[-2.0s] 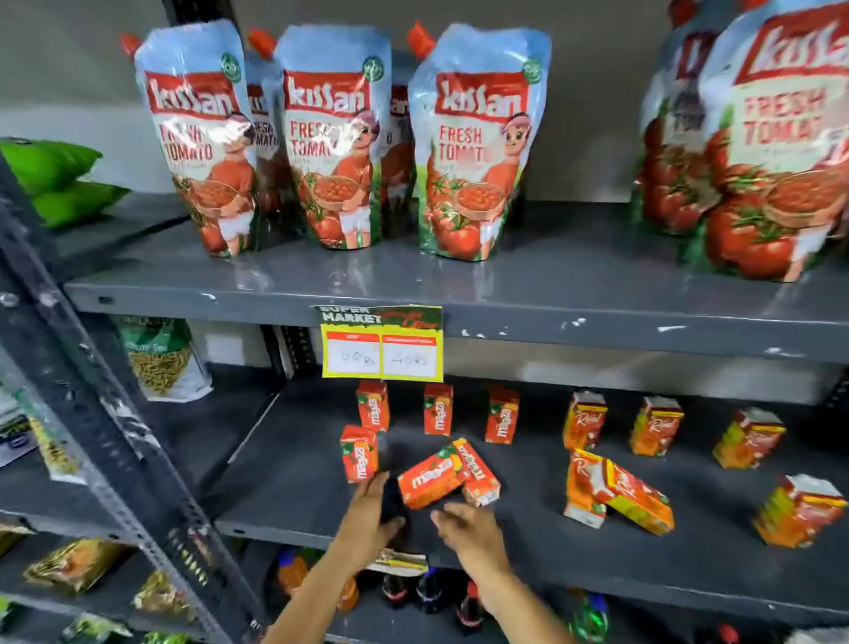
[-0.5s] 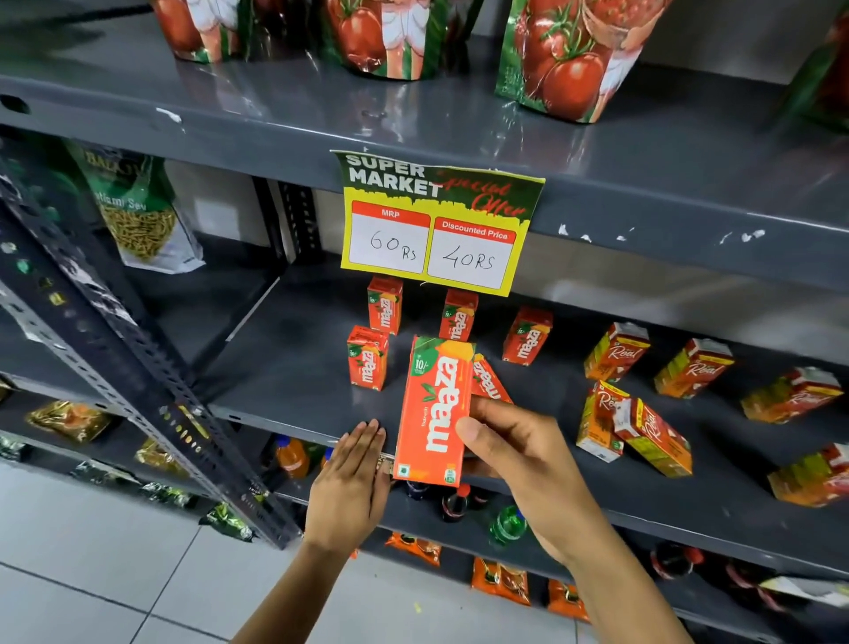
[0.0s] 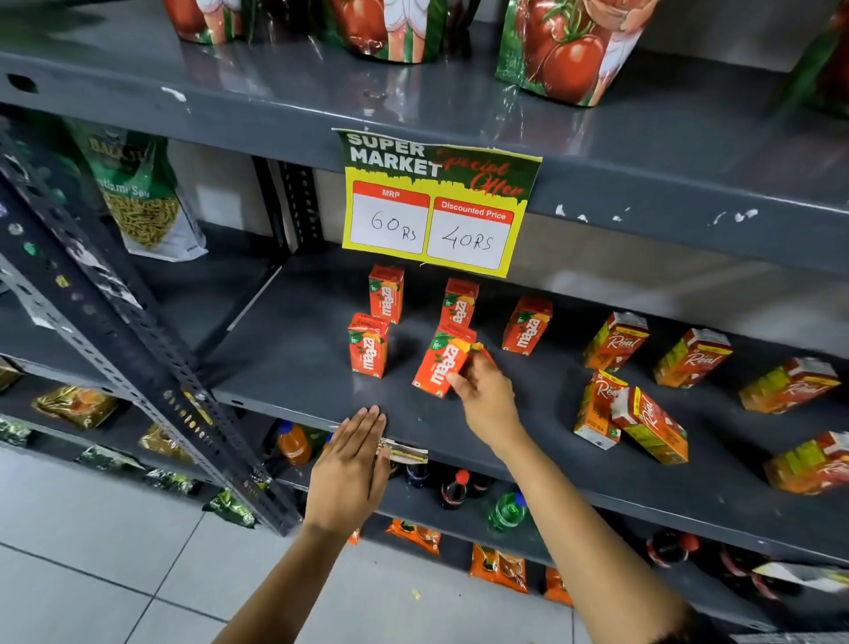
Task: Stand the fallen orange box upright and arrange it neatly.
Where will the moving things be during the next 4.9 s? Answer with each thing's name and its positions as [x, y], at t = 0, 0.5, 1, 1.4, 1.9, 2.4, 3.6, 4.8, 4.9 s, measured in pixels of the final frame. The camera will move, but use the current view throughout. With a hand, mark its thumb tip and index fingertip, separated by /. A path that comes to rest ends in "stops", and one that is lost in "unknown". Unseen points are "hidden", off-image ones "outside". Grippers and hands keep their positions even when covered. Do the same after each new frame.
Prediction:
orange Maaza juice box: [483, 355] [483, 355] [483, 355] [485, 378] [571, 398] [704, 435] [525, 376] stops
left hand: [384, 445]/[384, 421] [385, 447]/[383, 420] [437, 469]/[431, 433] [483, 481]/[473, 448] [483, 477]/[472, 449] [481, 477]/[468, 461] [482, 475]/[471, 449] [641, 518]/[621, 485] [640, 517]/[622, 486]
right hand: [450, 375]/[452, 363] [452, 382]/[456, 366] [497, 379]/[513, 380] [467, 393]/[491, 375] [569, 410]/[553, 399] [679, 459]/[636, 424] [532, 398]/[536, 372] [663, 429]/[648, 424] [671, 431]/[659, 435]

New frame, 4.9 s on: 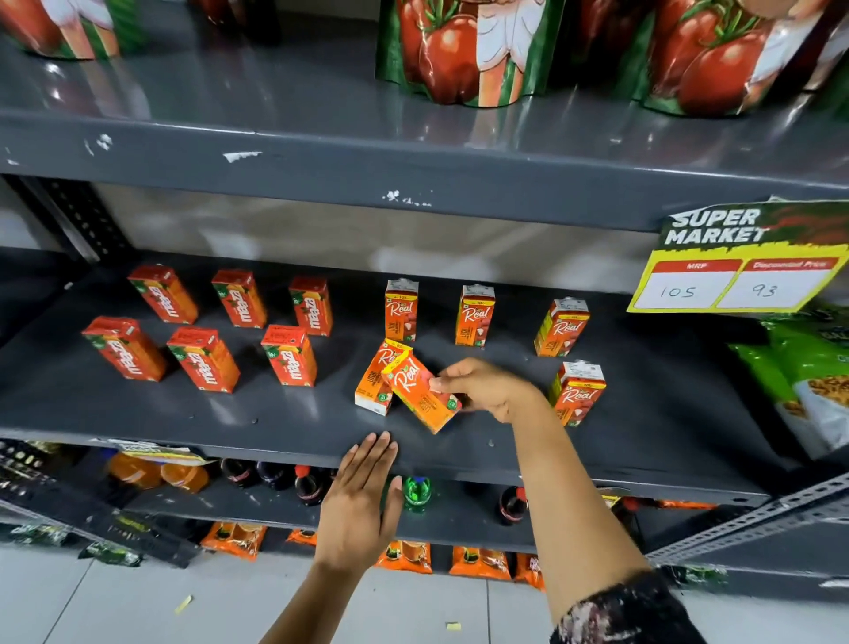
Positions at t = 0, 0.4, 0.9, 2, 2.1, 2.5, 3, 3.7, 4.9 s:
orange Real litchi juice box: [421, 390] [416, 357] [401, 358] [478, 378] stops
left hand: [394, 474]/[396, 448] [396, 480]/[397, 449] [394, 480]/[396, 449] [368, 468]/[369, 441] [348, 464]/[346, 439] [335, 468]/[337, 444] [333, 469]/[338, 443] [334, 475]/[336, 447] [348, 472]/[351, 442]
right hand: [429, 386]/[427, 392] [431, 365]/[423, 360] [432, 385]/[416, 357] [451, 440]/[451, 407] [404, 414]/[409, 396] [349, 377]/[405, 370] [378, 363]/[376, 360] [389, 365]/[361, 356] [412, 413]/[425, 377]

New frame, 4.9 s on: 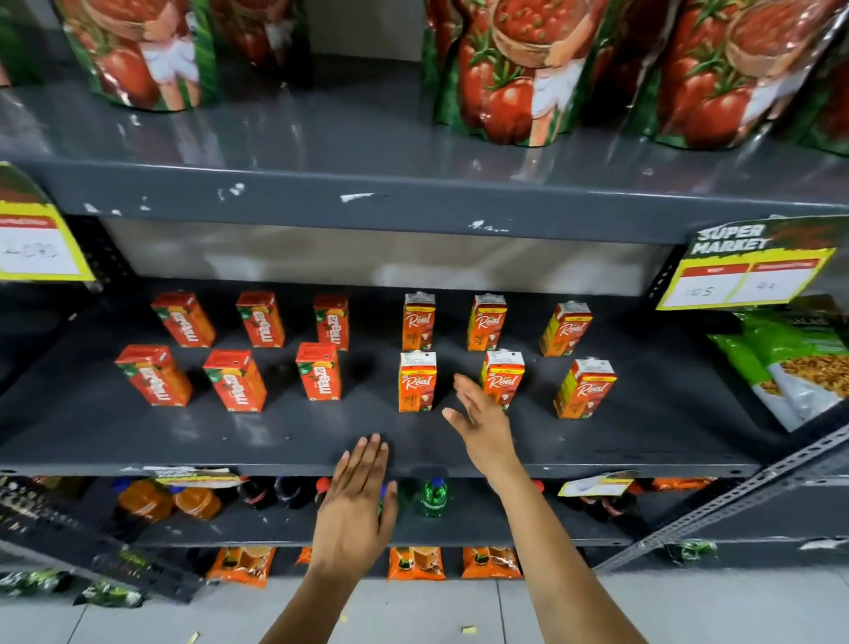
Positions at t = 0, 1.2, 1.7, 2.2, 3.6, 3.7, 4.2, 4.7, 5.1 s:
left hand: [392, 476]/[386, 449] [514, 493]/[505, 458] [478, 483]/[468, 441] [451, 475]/[436, 444] [380, 489]/[366, 446] [381, 490]/[366, 448] [329, 484]/[316, 440] [275, 482]/[266, 451] [275, 483]/[267, 449]
right hand: [444, 417]/[451, 382] [566, 410]/[599, 403] [493, 415]/[541, 400] [478, 401]/[512, 400] [400, 407]/[436, 403] [402, 407]/[436, 403] [326, 419]/[379, 400] [305, 395]/[344, 389] [305, 404]/[340, 409]

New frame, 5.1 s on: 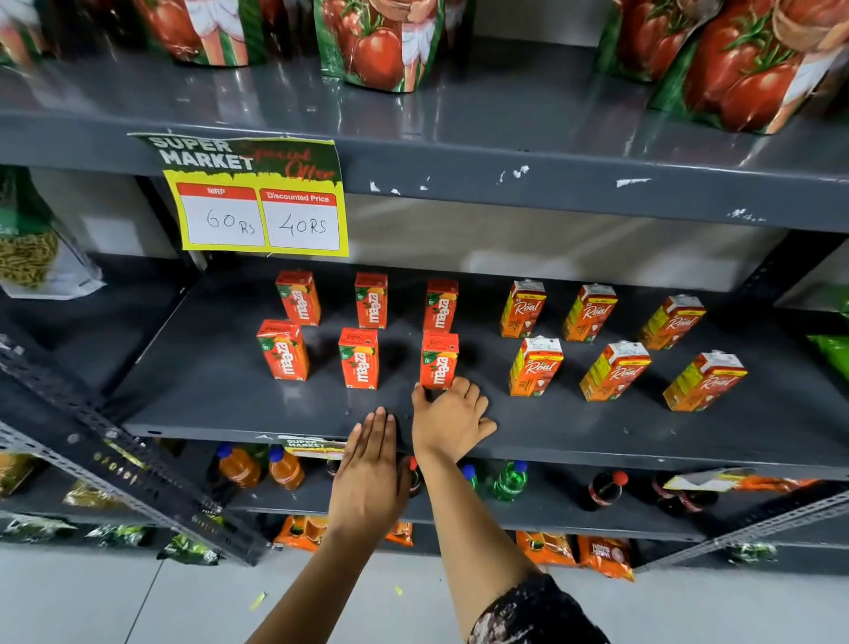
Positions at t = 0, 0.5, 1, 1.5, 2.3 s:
left hand: [403, 459]/[385, 427] [398, 453]/[381, 423] [345, 444]/[331, 429] [346, 454]/[333, 425] [296, 466]/[283, 434]
right hand: [419, 385]/[450, 392] [414, 388]/[457, 389] [336, 389]/[389, 371] [345, 385]/[382, 378] [270, 396]/[321, 363]

